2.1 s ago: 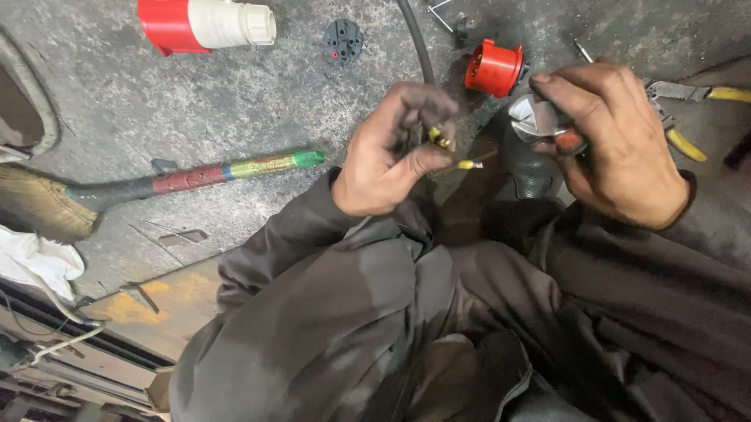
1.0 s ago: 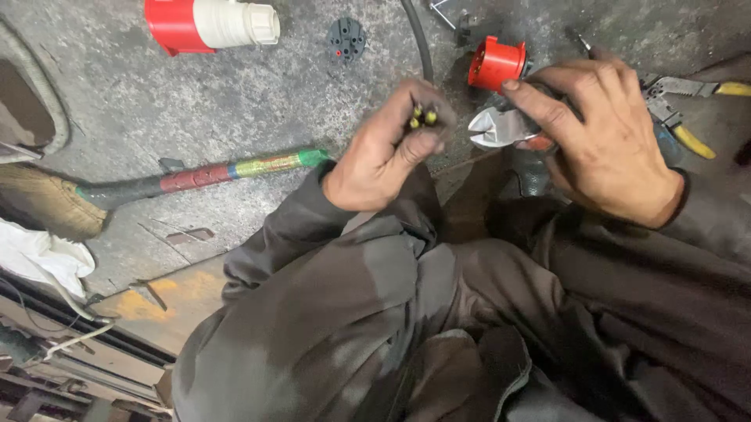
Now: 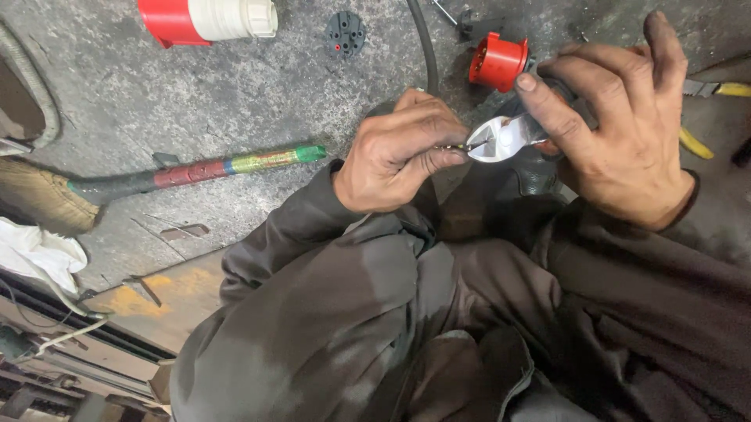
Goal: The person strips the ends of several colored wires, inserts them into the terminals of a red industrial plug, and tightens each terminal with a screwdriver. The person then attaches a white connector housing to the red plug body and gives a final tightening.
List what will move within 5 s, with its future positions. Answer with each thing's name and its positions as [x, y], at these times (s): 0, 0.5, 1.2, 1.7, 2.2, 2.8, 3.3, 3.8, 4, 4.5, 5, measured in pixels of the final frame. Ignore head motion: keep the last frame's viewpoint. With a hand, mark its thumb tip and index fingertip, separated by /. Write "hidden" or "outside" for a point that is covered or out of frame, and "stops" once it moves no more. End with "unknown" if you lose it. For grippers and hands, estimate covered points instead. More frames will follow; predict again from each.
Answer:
orange-handled cutting pliers: [528, 129] [529, 131] [532, 127] [540, 119] [542, 121] [540, 118] [545, 127] [539, 126] stops
black cable with colored wires: [446, 145] [438, 150] [441, 153] [441, 154] [440, 157] stops
left hand: [468, 167]/[468, 149] [462, 170]/[467, 153] [463, 173]/[468, 159] [463, 173]/[466, 159] [464, 174]/[465, 163] [462, 177]/[465, 167] [462, 174]/[466, 163] stops
right hand: [517, 123]/[518, 74] [519, 124]/[505, 86] [539, 143]/[496, 117] [534, 135]/[498, 119] [529, 133]/[496, 109] [532, 129]/[499, 114] [539, 116]/[500, 114] [543, 125]/[511, 95] [537, 121]/[507, 95] [533, 115]/[505, 97] [537, 112]/[507, 101]

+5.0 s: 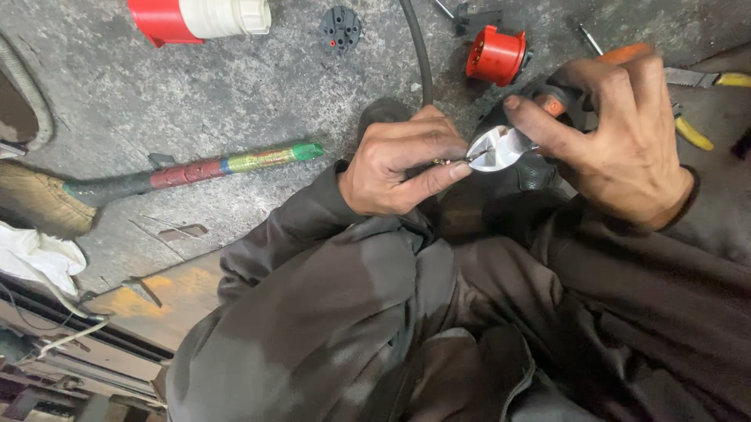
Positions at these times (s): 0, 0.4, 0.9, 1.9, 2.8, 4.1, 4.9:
orange-handled cutting pliers: [535, 127] [527, 134] [663, 18] [695, 38] stops
black cable with colored wires: [439, 161] [438, 160] [454, 125] [594, 82] [527, 97] [465, 119] [460, 117]
red industrial plug body: [496, 56] [496, 56] [496, 56] [496, 56] [459, 121] [363, 51] [369, 49]
left hand: [464, 175]/[468, 162] [461, 174]/[464, 165] [461, 140]/[461, 127] [479, 66]/[477, 47] [390, 123]/[405, 71] [327, 75]/[350, 18] [363, 94]/outside
right hand: [535, 109]/[505, 99] [531, 122]/[504, 107] [677, 45]/[687, 12] [564, 102]/[587, 84] [507, 107]/[510, 86] [451, 131]/[466, 112] [450, 131]/[463, 112]

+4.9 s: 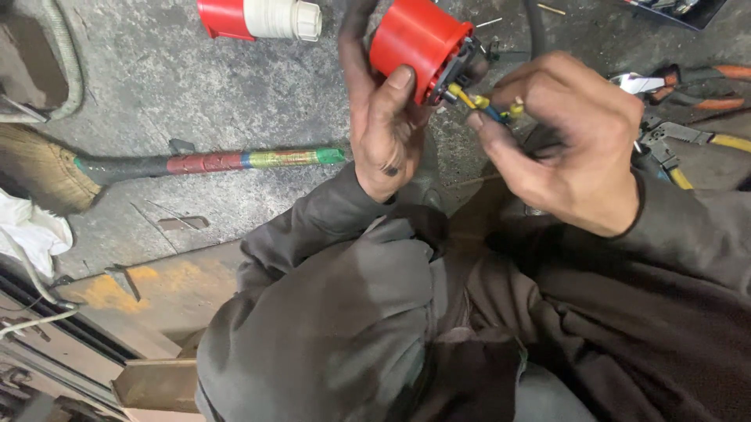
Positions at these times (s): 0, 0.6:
red industrial plug body: [420, 49] [420, 68]
left hand: [411, 85]/outside [443, 130]/[386, 31]

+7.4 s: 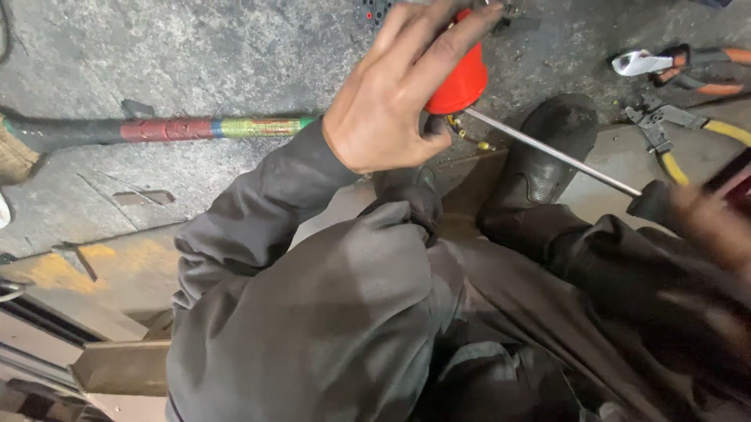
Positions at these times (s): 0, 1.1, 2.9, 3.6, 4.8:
black cable with colored wires: [465, 134] [476, 127] [440, 150] [425, 157] [444, 169]
red industrial plug body: [456, 73] [464, 69] [433, 63] [407, 76] [428, 96]
black and blue screwdriver: hidden [620, 177] [617, 170] [614, 195] [589, 189]
left hand: [445, 108]/[492, 14] [450, 101]/[498, 18] [452, 52]/outside [419, 57]/[420, 5] [446, 111]/[448, 26]

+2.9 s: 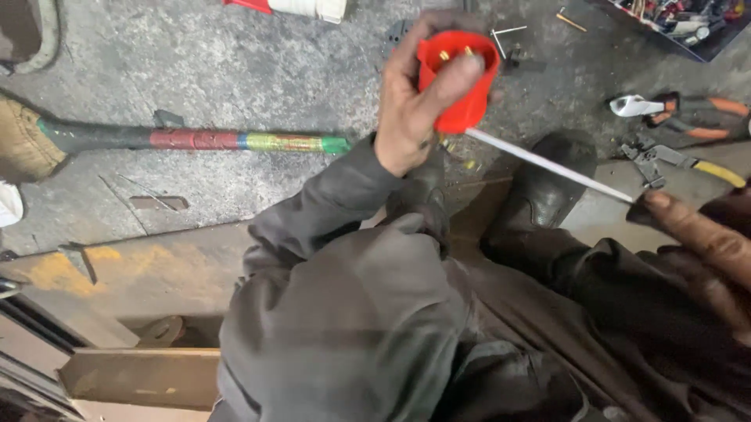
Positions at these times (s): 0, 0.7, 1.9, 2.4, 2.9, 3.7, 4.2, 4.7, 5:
black cable with colored wires: [458, 156] [445, 161] [464, 169] [469, 169] [469, 171] [460, 92] [490, 66] [494, 85] [481, 101]
red industrial plug body: [456, 82] [435, 91] [455, 107] [459, 108] [457, 115] [409, 13] [430, 2] [448, 9] [444, 27]
black and blue screwdriver: [604, 189] [602, 209] [580, 202] [591, 220] [588, 223] [536, 80] [583, 50] [570, 54] [556, 75]
left hand: [474, 74]/[477, 30] [447, 76]/[451, 34] [469, 120]/[476, 52] [467, 122]/[481, 58] [469, 131]/[481, 61] [441, 64]/outside outside [390, 3]/outside [392, 14]/outside
right hand: [667, 266]/[642, 208] [643, 263]/[616, 204] [618, 245]/[589, 188] [623, 251]/[584, 203] [624, 252]/[579, 208] [469, 113]/[477, 86] [521, 65]/[540, 37] [513, 71]/[517, 55] [503, 96]/[501, 78]

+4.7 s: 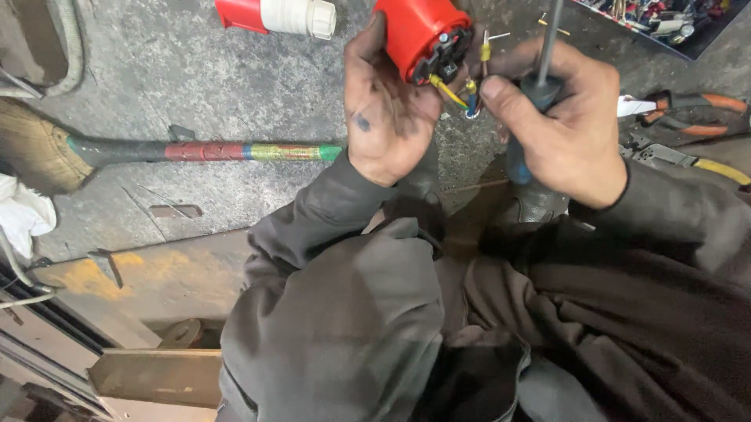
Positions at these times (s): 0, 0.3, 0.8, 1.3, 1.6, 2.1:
black cable with colored wires: [472, 103] [462, 117] [481, 114] [481, 118] [486, 118] [504, 112]
red industrial plug body: [425, 35] [425, 48] [439, 48] [441, 51] [449, 57] [459, 53]
black and blue screwdriver: [543, 73] [529, 93] [550, 90] [555, 99] [561, 97] [586, 90]
left hand: [370, 32]/[417, 8] [376, 39]/[436, 17] [385, 44]/[447, 22] [388, 50]/[428, 31] [409, 59]/[433, 34] [453, 90]/[431, 20]
right hand: [490, 89]/[493, 74] [481, 114]/[478, 96] [488, 99]/[490, 83] [491, 118]/[510, 119] [497, 118]/[517, 120] [514, 107]/[517, 89]

